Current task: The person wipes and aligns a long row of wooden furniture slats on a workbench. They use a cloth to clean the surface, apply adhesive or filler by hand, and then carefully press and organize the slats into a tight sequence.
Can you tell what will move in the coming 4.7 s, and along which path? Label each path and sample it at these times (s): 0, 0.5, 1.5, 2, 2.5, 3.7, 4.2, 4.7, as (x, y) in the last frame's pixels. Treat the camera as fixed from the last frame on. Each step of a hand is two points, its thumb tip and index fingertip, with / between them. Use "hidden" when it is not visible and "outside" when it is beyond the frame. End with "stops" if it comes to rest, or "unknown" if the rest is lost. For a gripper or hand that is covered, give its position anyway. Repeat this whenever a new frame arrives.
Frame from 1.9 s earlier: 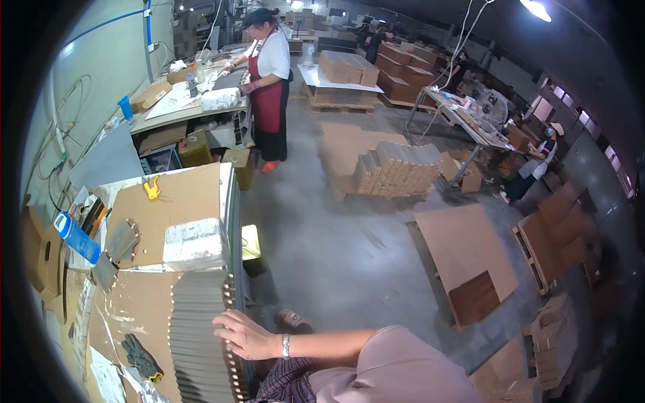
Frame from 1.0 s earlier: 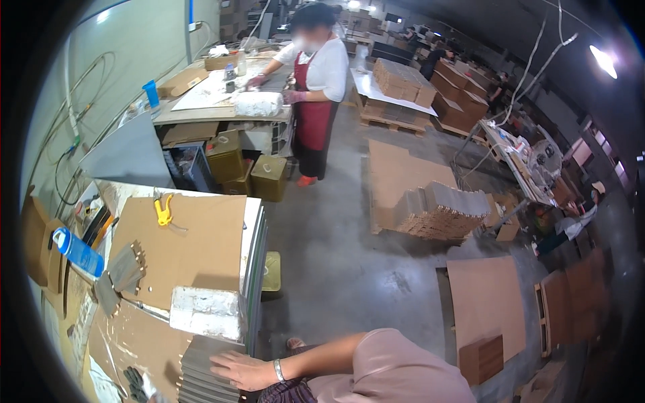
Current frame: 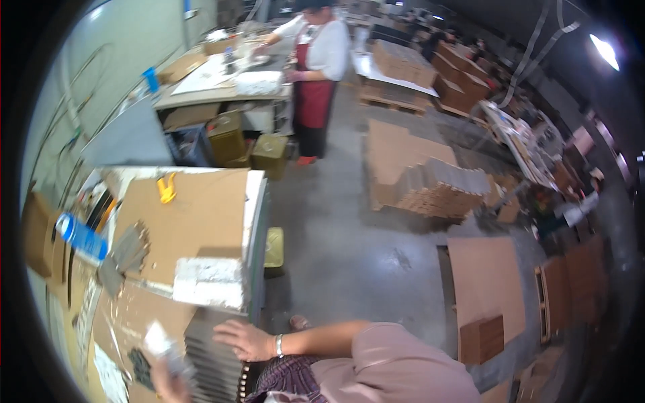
small white wiping cloth: (161, 345) (216, 340) (158, 349) (188, 333) (164, 355) (230, 297) (234, 295) (238, 292)
left hand: (175, 372)/(161, 357) (196, 372)/(191, 359) (175, 367)/(169, 354) (203, 361)/(200, 349) (171, 369)/(164, 357) outside unknown
right hand: (236, 351)/(217, 336) (245, 345)/(225, 331) (248, 341)/(229, 326) (250, 344)/(227, 329) (239, 354)/(220, 333) (235, 306)/(225, 296) (253, 270)/(246, 261) (240, 296)/(242, 289)

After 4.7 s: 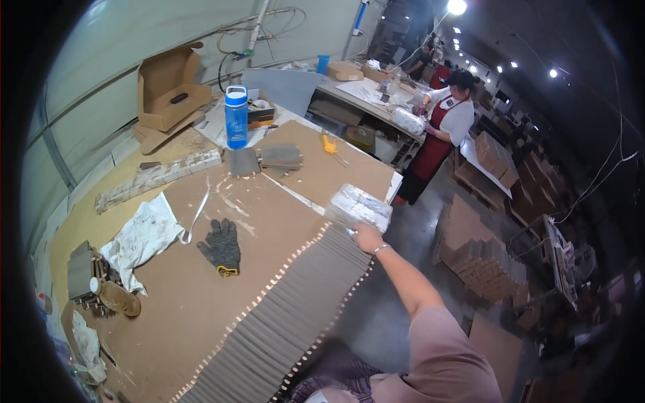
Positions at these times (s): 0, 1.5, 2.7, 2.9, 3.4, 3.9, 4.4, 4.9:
small white wiping cloth: (351, 232) hidden hidden hidden hidden (335, 225) (345, 227) (259, 391)
gray sanding block: hidden (333, 211) (371, 225) (356, 231) (340, 252) (304, 311) outside outside
left hand: (109, 393)/(104, 393) (299, 243)/(300, 227) (338, 270)/(338, 253) (323, 279)/(324, 260) (311, 287)/(306, 273) (285, 326)/(280, 316) outside outside
right hand: (353, 234)/(354, 232) (332, 247)/(323, 233) (334, 240)/(328, 234) (336, 239)/(330, 232) (341, 235)/(334, 231) (345, 230)/(336, 225) (346, 226)/(340, 221) (281, 390)/(261, 392)

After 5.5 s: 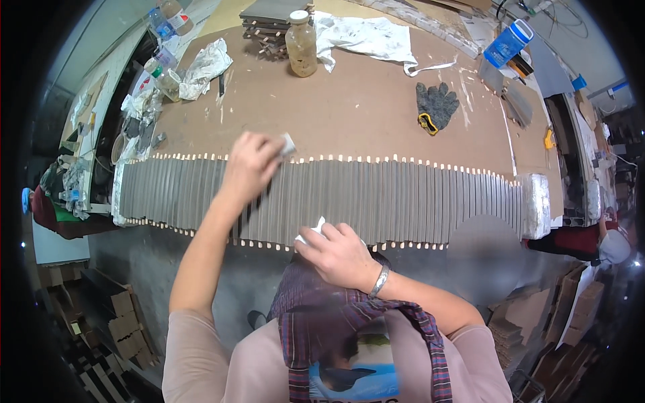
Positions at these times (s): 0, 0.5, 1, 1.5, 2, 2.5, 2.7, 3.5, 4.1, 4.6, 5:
small white wiping cloth: (310, 232) (315, 229) (308, 238) (307, 236) (306, 238) (306, 237) (306, 238) (289, 231) (318, 146) (314, 170) (306, 157)
gray sanding block: (285, 146) (283, 164) (283, 181) (274, 160) (268, 179) (235, 165) (255, 215) (260, 173) (212, 173) (269, 177) (253, 167)
gray wooden slat with dowels: hidden hidden hidden hidden (272, 203) (270, 180) (272, 195) hidden hidden hidden hidden
left hand: (275, 167)/(282, 150) (274, 180)/(281, 162) (282, 193)/(284, 174) (276, 174)/(275, 160) (267, 188)/(267, 173) (239, 172)/(236, 157) (253, 216)/(249, 202) (259, 181)/(264, 164) (217, 175)/(210, 161) (256, 182)/(253, 166) (254, 175)/(249, 153)
right hand: (320, 260)/(302, 242) (323, 260)/(305, 239) (320, 264)/(303, 242) (317, 261)/(306, 245) (316, 262)/(308, 248) (317, 260)/(308, 248) (317, 259)/(309, 249) (300, 263)/(293, 256) (311, 154)/(299, 140) (303, 166)/(282, 160) (305, 156)/(289, 149)

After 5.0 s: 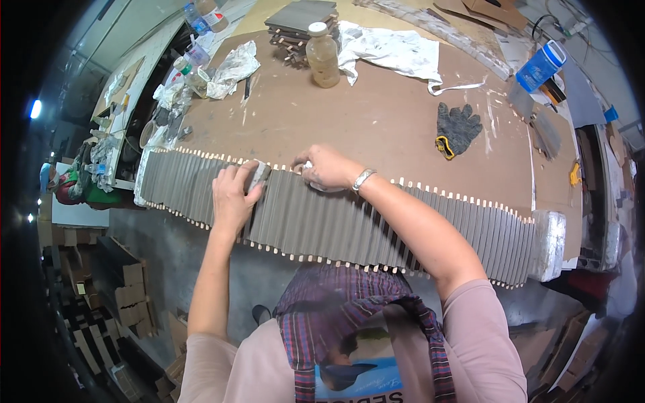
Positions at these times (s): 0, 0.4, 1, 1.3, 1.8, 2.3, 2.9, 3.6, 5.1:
small white wiping cloth: (308, 171) (410, 217) (409, 242) (394, 232) (409, 230) stops
gray sanding block: (258, 176) (337, 208) (350, 196) (281, 165) (271, 169) (178, 134) (168, 124) (171, 124) (166, 114)
left hand: (258, 184)/(255, 163) (327, 216)/(338, 206) (332, 207)/(341, 199) (265, 160)/(280, 150) (244, 169)/(257, 165) (162, 122)/(160, 126) (163, 115)/(162, 115) (162, 116)/(164, 115) (156, 125)/(156, 126)
right hand: (308, 170)/(295, 161) (412, 217)/(409, 205) (410, 239)/(408, 233) (390, 231)/(392, 215) (254, 181)/(265, 156) (173, 133)/(181, 134) (168, 121)/(172, 122) (174, 120)/(176, 121) (171, 110)/(167, 115)

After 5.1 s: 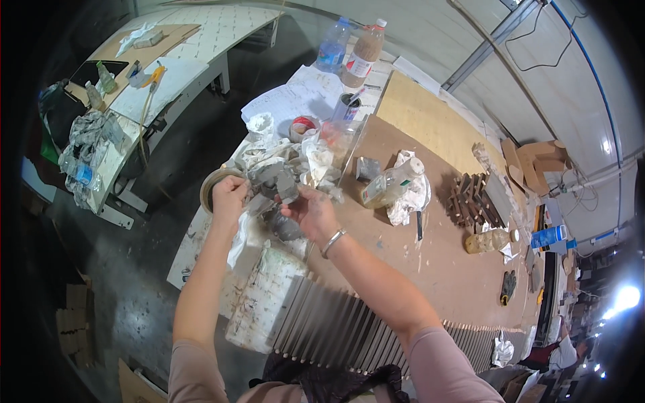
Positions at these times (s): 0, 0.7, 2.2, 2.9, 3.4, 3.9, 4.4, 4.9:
small white wiping cloth: (502, 349) (502, 349) (502, 349) (502, 349) (502, 349) (502, 349) (503, 357) (505, 375)
gray sanding block: (285, 185) (278, 191) (277, 188) (291, 194) (326, 217) (363, 292) (460, 344) (458, 369)
left hand: (251, 186)/(252, 190) (249, 186)/(249, 190) (258, 198)/(258, 202) (249, 185)/(245, 186) (314, 230)/(321, 210) (361, 311)/(364, 276) (461, 354)/(460, 335) (455, 376)/(458, 366)
right hand: (300, 186)/(287, 188) (292, 192)/(284, 193) (294, 182)/(291, 186) (307, 198)/(293, 196) (341, 222)/(327, 222) (486, 334)/(495, 319) (501, 352)/(506, 346) (506, 368)/(507, 365)

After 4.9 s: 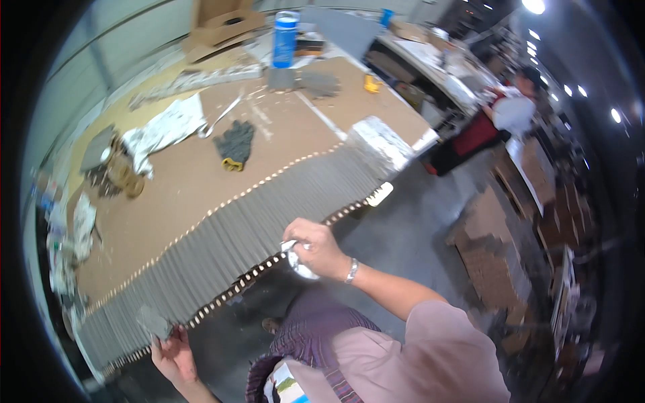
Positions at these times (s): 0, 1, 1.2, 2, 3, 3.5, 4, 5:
small white wiping cloth: (297, 260) (372, 177) (371, 176) (367, 174) (363, 173) (361, 173) (361, 175) (382, 198)
gray sanding block: (154, 322) (221, 238) (250, 222) (200, 235) (245, 275) (296, 205) (290, 168) (369, 171)
left hand: (152, 334)/(157, 318) (237, 242)/(220, 236) (242, 238)/(225, 230) (215, 241)/(202, 241) (272, 262)/(255, 263) (303, 217)/(292, 212) (290, 181)/(280, 175) (354, 176)/(353, 164)
right hand: (300, 242)/(293, 239) (370, 170)/(365, 167) (369, 171)/(365, 166) (370, 173)/(365, 168) (368, 172)/(362, 167) (365, 173)/(359, 166) (364, 173)/(357, 167) (389, 193)/(379, 189)

